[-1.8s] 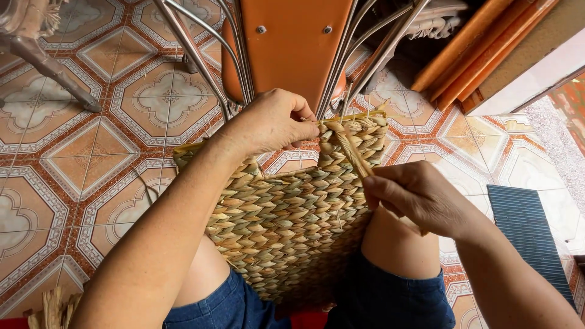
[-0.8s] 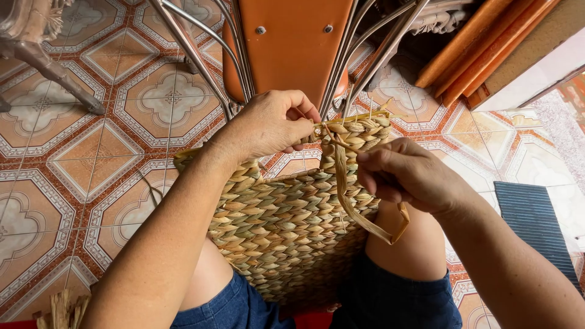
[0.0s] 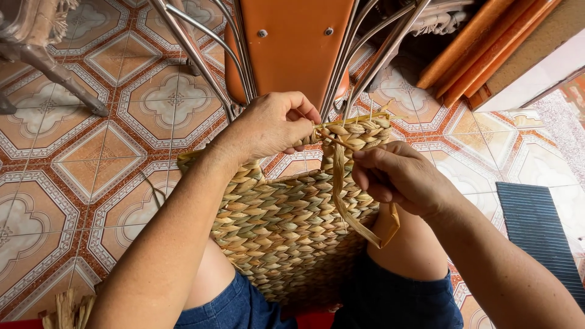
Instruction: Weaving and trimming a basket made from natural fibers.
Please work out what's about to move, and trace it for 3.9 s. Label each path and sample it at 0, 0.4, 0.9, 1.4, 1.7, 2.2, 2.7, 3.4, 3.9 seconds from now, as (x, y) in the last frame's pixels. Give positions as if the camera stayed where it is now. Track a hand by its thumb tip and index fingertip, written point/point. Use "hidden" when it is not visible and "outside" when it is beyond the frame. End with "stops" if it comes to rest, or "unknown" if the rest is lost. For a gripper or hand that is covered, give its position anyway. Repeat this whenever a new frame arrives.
woven fiber basket: (285, 215) (289, 213) (287, 216) (291, 217) (290, 214) (286, 217) (289, 220) (300, 214) (301, 206)
long dried fiber strand: (366, 234) (362, 232) (334, 171) (289, 121) (284, 115) (299, 104) (328, 94) (378, 77) (389, 73)
left hand: (309, 127)/(312, 122) (308, 126)/(324, 126) (215, 109)/(216, 106) (264, 114)/(263, 112) (248, 86)/(242, 87) (310, 124)/(304, 134) (308, 137)/(312, 131) (327, 141)/(330, 129) (319, 131)/(325, 124)
right hand: (361, 153)/(363, 186) (341, 139)/(337, 172) (415, 98)/(402, 109) (336, 136)/(306, 130) (324, 127)/(294, 104) (303, 128)/(301, 125) (335, 125)/(331, 116) (363, 87)/(355, 84) (382, 57)/(375, 61)

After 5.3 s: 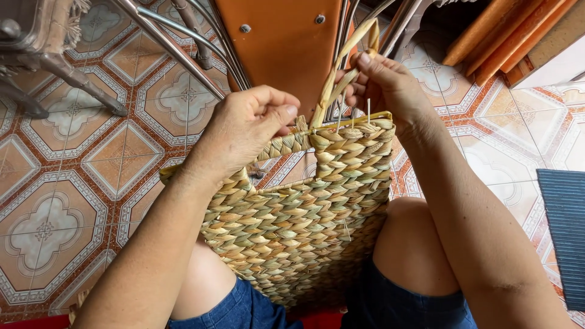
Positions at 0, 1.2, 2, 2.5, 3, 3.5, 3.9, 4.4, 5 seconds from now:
woven fiber basket: (292, 215) (287, 215) (286, 219) (282, 227) (282, 226) stops
long dried fiber strand: (361, 35) (307, 28) (287, 40) (278, 62) (334, 251) (328, 242) (436, 202) (544, 129) (480, 103)
left hand: (291, 110)/(293, 103) (303, 104)/(297, 106) (308, 122)/(292, 120) (299, 143)/(300, 144) (309, 119)/(316, 125) (302, 127)/(312, 125) (310, 136)/(311, 129) (309, 132)/(300, 132) (313, 132)/(302, 131)
right hand: (362, 56)/(351, 64) (338, 44)/(329, 32) (290, 83)/(287, 83) (287, 146)/(281, 127) (338, 299)/(330, 292) (340, 303)/(327, 290) (584, 302)/(552, 264) (423, 170)/(420, 159) (324, 155)/(328, 147)

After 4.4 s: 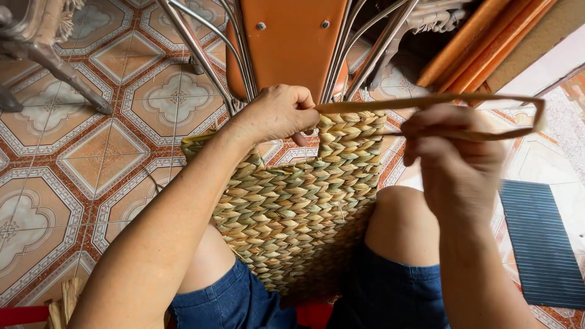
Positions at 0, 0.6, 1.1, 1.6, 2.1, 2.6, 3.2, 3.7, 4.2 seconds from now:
woven fiber basket: (291, 203) (289, 200) (287, 200) (289, 198) (288, 197) (289, 186) (286, 181) (290, 174) (297, 171)
long dried fiber strand: (512, 99) (464, 89) (463, 89) (457, 89) (437, 82) (434, 206) (365, 193) (313, 151) (324, 127)
left hand: (318, 118)/(310, 119) (321, 119)/(312, 118) (312, 117)/(311, 121) (311, 117)/(310, 120) (313, 120)/(315, 114) (324, 122)/(311, 118) (320, 114)/(308, 108) (320, 110)/(311, 109) (310, 113)/(314, 103)
right hand: (424, 136)/(420, 129) (334, 134)/(339, 126) (327, 126)/(337, 118) (317, 120)/(322, 117) (321, 123)/(328, 113) (330, 105)/(319, 107) (314, 119)/(307, 119) (333, 115)/(324, 99) (335, 109)/(328, 116)

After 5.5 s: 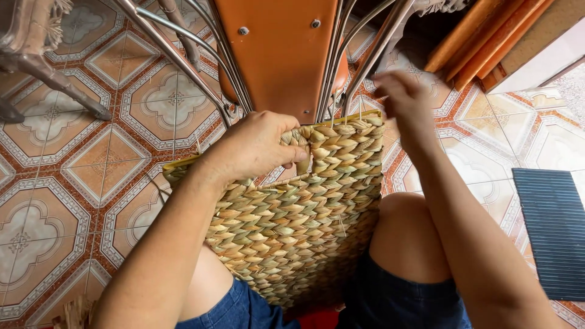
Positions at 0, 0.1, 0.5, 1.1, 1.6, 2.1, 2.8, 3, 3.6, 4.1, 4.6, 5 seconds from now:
long dried fiber strand: (303, 160) (304, 159) (305, 157) (299, 218) (344, 232) (405, 229) (374, 211) (390, 220) (403, 206) (348, 218) (310, 196) (316, 198)
left hand: (305, 156)/(304, 139) (303, 152)/(304, 137) (295, 146)/(308, 127) (289, 142)/(297, 125) (305, 181)/(304, 175) (319, 156)/(336, 141) (304, 141)/(299, 107) (320, 133)/(318, 121) (308, 137)/(304, 133) (302, 142)/(297, 142) stops
right hand: (380, 93)/(368, 90) (415, 97)/(402, 98) (301, 173)/(319, 164) (324, 176)/(326, 165) (342, 210)/(327, 205) (357, 169)/(354, 155) (374, 236)/(358, 208) (453, 278)/(428, 255) (584, 260)/(543, 271) (399, 209)/(381, 198) (309, 147)/(321, 126) (326, 140)/(328, 130)

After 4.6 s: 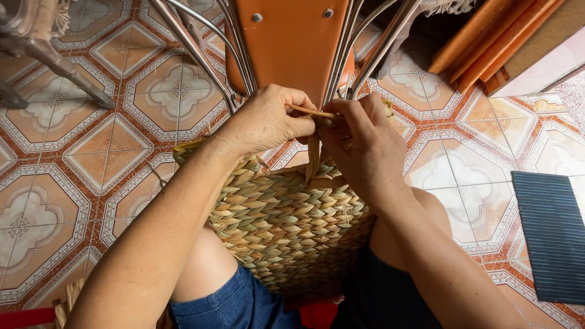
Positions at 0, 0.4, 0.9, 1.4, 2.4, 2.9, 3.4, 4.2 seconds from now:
woven fiber basket: (289, 206) (289, 205) (288, 205) (288, 206) (289, 193) (294, 191) (294, 195) (295, 205)
long dried fiber strand: (320, 178) (325, 181) (329, 199) (326, 195) (364, 197) (318, 180) (320, 157) (346, 93)
left hand: (313, 131)/(314, 124) (314, 129)/(312, 125) (311, 125)/(309, 127) (311, 124)/(307, 128) (317, 123)/(304, 109) (313, 121)/(319, 118) (309, 122)/(321, 120) (328, 102)/(321, 110)
right hand: (320, 130)/(334, 109) (338, 124)/(340, 114) (340, 173)/(340, 195) (336, 162)/(341, 177) (318, 122)/(310, 127) (321, 96)/(320, 98) (319, 117)/(311, 119) (408, 77)/(410, 56)

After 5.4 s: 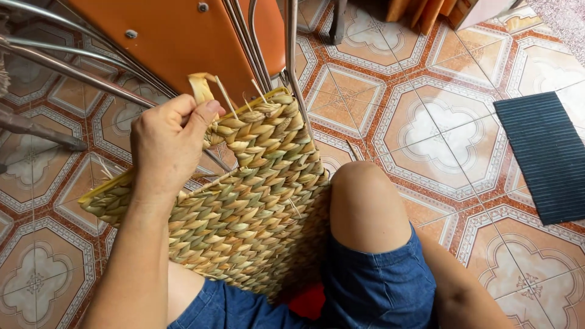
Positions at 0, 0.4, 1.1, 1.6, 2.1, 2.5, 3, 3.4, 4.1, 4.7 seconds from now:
woven fiber basket: (239, 206) (239, 207) (202, 217) (181, 227) (186, 223) (195, 208) (200, 219) (224, 213) (243, 206) (243, 209)
long dried fiber strand: (203, 87) (202, 94) (190, 114) (178, 120) (179, 117) (185, 106) (190, 115) (209, 106) hidden hidden
left hand: (216, 107)/(214, 114) (209, 99)/(206, 109) (193, 137)/(186, 112) (166, 139)/(157, 108) (160, 135)/(165, 120) (169, 121)/(174, 111) (177, 131)/(179, 123) (202, 118)/(202, 108) (209, 71)/(227, 86) (196, 60)/(202, 63)
right hand: (379, 153)/(374, 148) (365, 150)/(359, 145) (309, 133)/(299, 124) (302, 126)/(296, 118) (343, 145)/(340, 137) (321, 134)/(322, 129) (325, 134)/(331, 127) (323, 116)/(329, 117) (322, 116)/(332, 122) (323, 115)/(328, 115)

